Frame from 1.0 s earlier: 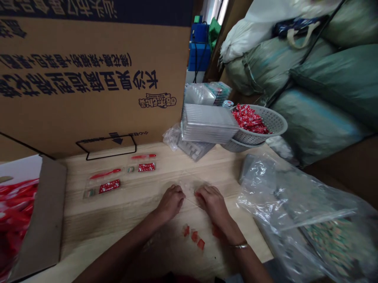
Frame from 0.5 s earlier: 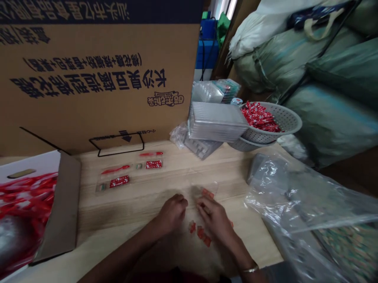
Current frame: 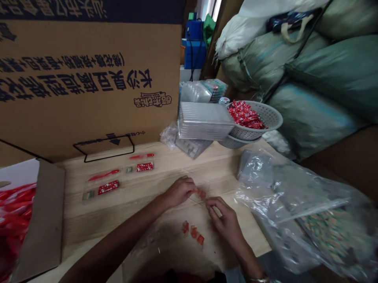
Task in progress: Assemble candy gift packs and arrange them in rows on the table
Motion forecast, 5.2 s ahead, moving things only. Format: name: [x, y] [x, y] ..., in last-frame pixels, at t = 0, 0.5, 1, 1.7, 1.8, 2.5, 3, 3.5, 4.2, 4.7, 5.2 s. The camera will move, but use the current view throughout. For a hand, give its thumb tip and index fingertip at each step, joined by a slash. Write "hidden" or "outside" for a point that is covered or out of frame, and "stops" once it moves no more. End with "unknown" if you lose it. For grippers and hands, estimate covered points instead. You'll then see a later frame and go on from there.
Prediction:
clear blister tray for orange candies: [192, 191] [194, 186] [193, 185] [192, 186] [193, 188] [191, 188] [184, 191] [184, 188] [186, 189] [191, 193] [191, 193]
small orange candy: [185, 227] [185, 227] [185, 227] [185, 227] [185, 227] [185, 227] [185, 227] [185, 227] [185, 227] [179, 221] [184, 237]
left hand: [193, 192]/[196, 197] [192, 185]/[192, 191] [191, 186]/[193, 190] [190, 187]/[191, 191] [191, 192]/[192, 193] [189, 194]/[193, 195] [173, 199]/[176, 202] [177, 198]/[180, 193] [174, 199]/[179, 203] [180, 224]/[186, 222] [186, 242]/[184, 234]
right hand: [210, 207]/[206, 209] [224, 221]/[220, 224] [221, 219]/[218, 223] [219, 213]/[214, 214] [221, 215]/[216, 212] [217, 208]/[214, 206] [182, 192]/[180, 194] [185, 196]/[183, 192] [182, 196]/[181, 198] [193, 231]/[190, 233] [187, 239]/[187, 243]

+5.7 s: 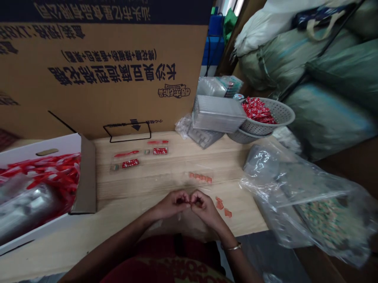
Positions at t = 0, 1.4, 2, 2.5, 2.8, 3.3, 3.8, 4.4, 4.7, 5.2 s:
clear blister tray for orange candies: hidden [167, 177] [162, 188] [164, 185] [164, 183] [165, 182] [165, 180] [165, 180] [166, 181] [168, 196]
small empty clear plastic bag: [166, 203] [166, 203] [166, 203] [166, 203] [166, 203] [166, 203] [164, 218] [169, 215] [243, 178] [225, 152]
small orange candy: [200, 205] [200, 205] [182, 205] [174, 186] [175, 184] [175, 181] [175, 179] [175, 179] [176, 179] [180, 193]
small orange candy: [228, 213] [228, 213] [228, 213] [228, 213] [228, 213] [228, 213] [228, 213] [228, 213] [228, 213] [214, 212]
left hand: [191, 205]/[188, 206] [170, 183]/[171, 184] [180, 209]/[180, 208] [164, 198]/[169, 196] [164, 196]/[167, 196] [162, 197]/[166, 196] [154, 219]/[154, 217] [152, 200]/[153, 200] [176, 202]/[177, 187] [174, 215]/[177, 207]
right hand: [191, 205]/[193, 204] [195, 180]/[191, 180] [181, 210]/[182, 206] [176, 189]/[174, 192] [176, 183]/[174, 187] [176, 183]/[173, 186] [177, 218]/[173, 210] [194, 216]/[189, 202] [245, 186]/[249, 179] [210, 214]/[209, 208]

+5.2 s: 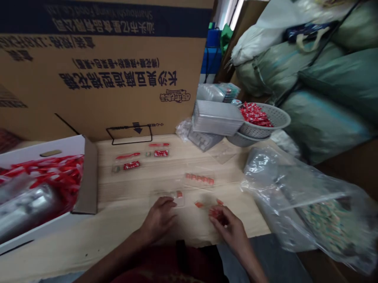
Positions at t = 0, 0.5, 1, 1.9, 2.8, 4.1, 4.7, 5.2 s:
clear blister tray for orange candies: [168, 197] [166, 197] [165, 195] [164, 197] [164, 197] [162, 193] stops
small orange candy: [199, 204] [199, 204] [199, 204] [199, 204] [199, 204] [199, 204] [199, 204] [172, 206]
small orange candy: [219, 203] [219, 203] [218, 204] [176, 209] [166, 214] hidden hidden hidden
small orange candy: [214, 213] [192, 203] [170, 194] [169, 196] [169, 196] [168, 191] stops
left hand: [173, 216]/[177, 208] [160, 206]/[162, 210] [164, 208]/[168, 207] [175, 214]/[177, 209] [167, 215]/[168, 220] [147, 204]/[151, 200] [146, 207]/[150, 204] [151, 205]/[155, 195]
right hand: [210, 215]/[209, 210] [170, 197]/[168, 198] [218, 205]/[214, 203] [178, 210]/[182, 215] [168, 220]/[164, 216] [170, 206]/[167, 206] [148, 192]/[146, 197] [168, 214]/[164, 219]

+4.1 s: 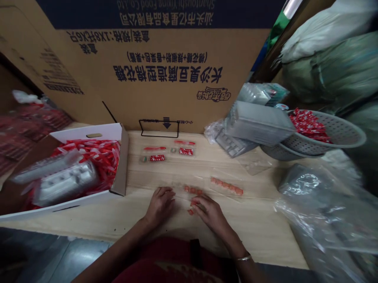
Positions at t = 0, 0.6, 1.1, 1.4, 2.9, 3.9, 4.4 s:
clear blister tray for orange candies: [187, 191] [186, 188] [188, 190] [187, 189] [185, 191] [217, 213] [219, 210]
blister pack with red toothbrush and red sachet: [154, 154] [154, 154] [154, 154] [154, 154] [154, 154] [179, 190] [176, 190]
small orange candy: [200, 193] [200, 192] [200, 192] [199, 192] hidden [232, 221] [232, 216]
small orange candy: [191, 211] [191, 211] [188, 208] [186, 205] hidden hidden hidden
small orange candy: [193, 190] [193, 191] [193, 191] [194, 191] hidden [224, 217] [224, 213]
left hand: [171, 198]/[175, 195] [169, 200]/[174, 199] [175, 200]/[180, 191] [187, 207]/[187, 207] [178, 200]/[182, 184] [173, 204]/[173, 188] [173, 191]/[173, 178]
right hand: [195, 206]/[192, 206] [172, 187]/[170, 191] [191, 213]/[187, 217] [187, 209]/[188, 208] [188, 196]/[181, 189] [231, 240]/[225, 233] [251, 227]/[244, 215]

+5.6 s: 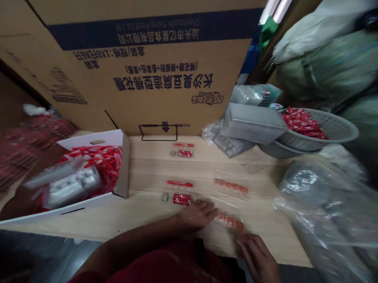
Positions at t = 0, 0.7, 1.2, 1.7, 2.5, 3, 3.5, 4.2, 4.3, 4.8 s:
clear blister tray for orange candies: [231, 186] [231, 186] [232, 186] [232, 193] [205, 171] [201, 171] [198, 172] [153, 178] [152, 178] [192, 176]
clear blister tray for orange candies: [224, 217] [178, 189] [176, 187] [153, 173] [153, 173] [153, 173] [153, 173] [151, 182] [150, 182] [191, 179]
blister pack with red toothbrush and red sachet: [178, 194] [178, 194] [176, 194] [152, 177] [152, 177] [152, 177] [152, 177] [151, 184] [150, 184] [191, 180]
blister pack with red toothbrush and red sachet: [182, 150] [182, 150] [182, 150] [188, 155] [202, 176] [201, 174] [198, 176] [153, 182] [152, 181] [192, 178]
left hand: [210, 220]/[217, 211] [163, 188]/[162, 180] [168, 193]/[172, 191] [193, 173]/[196, 163] [195, 172]/[196, 164] [189, 169]/[188, 161] [182, 176]/[183, 164] [138, 185]/[136, 178] [142, 186]/[138, 178] [107, 194]/[107, 192]
right hand: [242, 246]/[237, 243] [194, 193]/[194, 182] [208, 190]/[207, 184] [238, 210]/[236, 209] [226, 176]/[224, 173] [214, 164]/[211, 164] [200, 183]/[203, 165] [157, 193]/[154, 170] [157, 193]/[153, 170] [197, 192]/[196, 170]

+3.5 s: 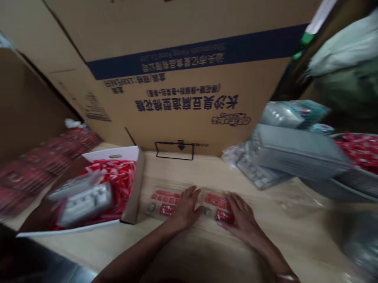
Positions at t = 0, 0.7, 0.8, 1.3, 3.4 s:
clear blister tray for orange candies: [217, 202] [164, 204] [162, 203] [209, 207] [221, 212]
clear blister tray for orange candies: [165, 199] [162, 209] [160, 208] [207, 211] [219, 215]
blister pack with red toothbrush and red sachet: [164, 204] [161, 212] [160, 211] [207, 213] [218, 217]
blister pack with red toothbrush and red sachet: [217, 208] [164, 209] [162, 208] [208, 210] [220, 214]
left hand: [197, 206]/[199, 191] [147, 211]/[147, 200] [151, 212]/[148, 200] [113, 222]/[114, 219] [142, 250]/[140, 231]
right hand: [219, 217]/[223, 194] [167, 223]/[165, 194] [167, 224]/[165, 194] [215, 230]/[214, 200] [280, 282]/[276, 263]

